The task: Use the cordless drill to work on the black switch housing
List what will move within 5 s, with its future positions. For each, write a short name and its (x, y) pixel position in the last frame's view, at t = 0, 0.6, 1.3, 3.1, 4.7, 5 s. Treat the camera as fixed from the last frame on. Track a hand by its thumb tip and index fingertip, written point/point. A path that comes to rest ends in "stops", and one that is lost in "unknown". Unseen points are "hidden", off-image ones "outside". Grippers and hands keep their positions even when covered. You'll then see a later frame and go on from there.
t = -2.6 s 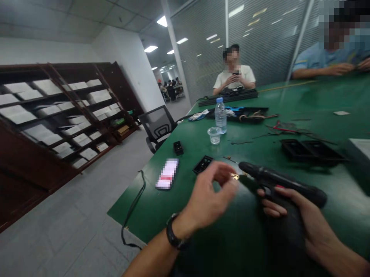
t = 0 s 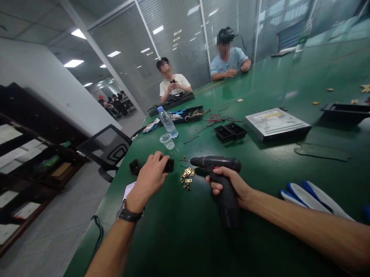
black switch housing: (168, 165) (167, 173) (165, 174) (176, 152) (148, 191) (167, 163)
left hand: (165, 173)/(171, 160) (165, 179)/(166, 164) (168, 175)/(159, 168) (175, 152)/(181, 152) (131, 196)/(185, 180) (180, 168)/(167, 163)

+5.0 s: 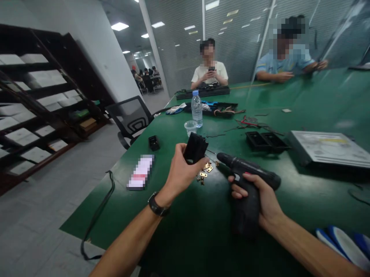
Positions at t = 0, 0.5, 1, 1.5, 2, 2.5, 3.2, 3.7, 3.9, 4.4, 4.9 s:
black cordless drill: (247, 178) (244, 180) (244, 180) (242, 185) (240, 188) (241, 186) (239, 186) (234, 184) (233, 184) (235, 186) (237, 189)
black switch housing: (195, 149) (182, 149) (176, 151) (178, 150) (185, 151) (189, 152) (189, 151) (185, 150) (185, 150) (188, 153) (189, 154)
left hand: (208, 159)/(193, 150) (189, 154)/(182, 150) (189, 153)/(180, 150) (186, 150)/(181, 148) (193, 153)/(187, 150) (195, 154)/(191, 153) (196, 153)/(191, 151) (193, 154)/(185, 150) (193, 154)/(186, 151) (192, 159)/(189, 155) (190, 162)/(189, 158)
right hand: (243, 175)/(235, 179) (242, 177)/(235, 177) (240, 178)/(229, 184) (238, 183)/(224, 192) (235, 187)/(221, 196) (235, 187)/(221, 195) (235, 187)/(219, 195) (236, 186)/(216, 186) (235, 185)/(216, 184) (234, 187)/(221, 185) (233, 189)/(221, 185)

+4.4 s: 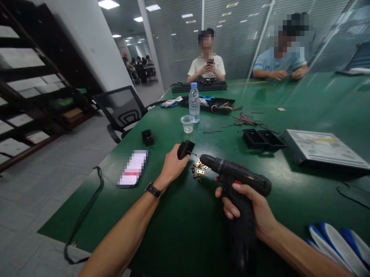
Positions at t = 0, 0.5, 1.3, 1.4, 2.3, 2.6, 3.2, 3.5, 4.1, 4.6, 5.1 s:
black cordless drill: (236, 185) (238, 188) (240, 193) (239, 190) (239, 188) (239, 187) (237, 183) (237, 185) (238, 184) (239, 183) (239, 187)
right hand: (235, 185)/(220, 183) (234, 188)/(221, 183) (237, 198)/(218, 195) (237, 193)/(219, 193) (232, 189)/(229, 200) (233, 188)/(228, 199) (234, 185)/(223, 191) (233, 185)/(221, 190) (233, 184)/(223, 193) (232, 183)/(227, 196) (233, 187)/(221, 196)

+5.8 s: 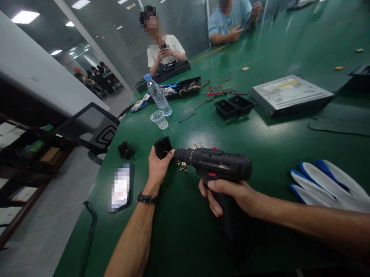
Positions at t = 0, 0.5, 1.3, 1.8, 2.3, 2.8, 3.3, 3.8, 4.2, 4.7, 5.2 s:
right hand: (210, 185)/(204, 196) (210, 183)/(204, 194) (210, 183)/(204, 196) (210, 183)/(199, 192) (208, 181)/(196, 193) (209, 183)/(195, 186) (203, 191)/(193, 192) (208, 182)/(197, 195) (208, 180)/(197, 193) (208, 186)/(195, 192) (210, 176)/(201, 191)

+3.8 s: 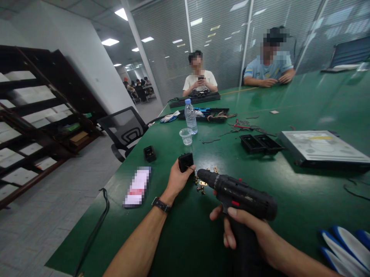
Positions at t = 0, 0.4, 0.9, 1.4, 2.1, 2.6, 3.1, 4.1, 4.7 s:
black cordless drill: (237, 205) (237, 203) (237, 208) (241, 202) (239, 204) (238, 211) (241, 212) (240, 205) (241, 208)
right hand: (230, 209)/(216, 219) (230, 207)/(216, 217) (230, 212)/(214, 214) (234, 203)/(221, 215) (231, 209)/(219, 216) (229, 223)/(216, 223) (231, 220)/(218, 223) (230, 207)/(218, 216) (232, 210)/(219, 218)

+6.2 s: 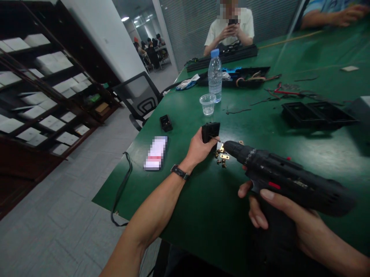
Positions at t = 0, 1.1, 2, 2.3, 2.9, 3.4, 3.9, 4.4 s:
black cordless drill: (277, 189) (278, 189) (282, 173) (283, 172) (285, 171) (285, 170) (284, 167) (283, 167)
left hand: (221, 138)/(214, 132) (218, 137)/(212, 133) (213, 141)/(210, 130) (213, 141)/(211, 130) (210, 140)/(211, 130) (210, 141)/(210, 128) (213, 141)/(211, 129) (214, 140)/(212, 129)
right hand: (263, 189)/(247, 195) (263, 191)/(249, 198) (272, 176)/(253, 182) (273, 175)/(256, 182) (275, 176)/(262, 183) (278, 173)/(267, 182) (278, 169)/(261, 178) (278, 169)/(258, 173)

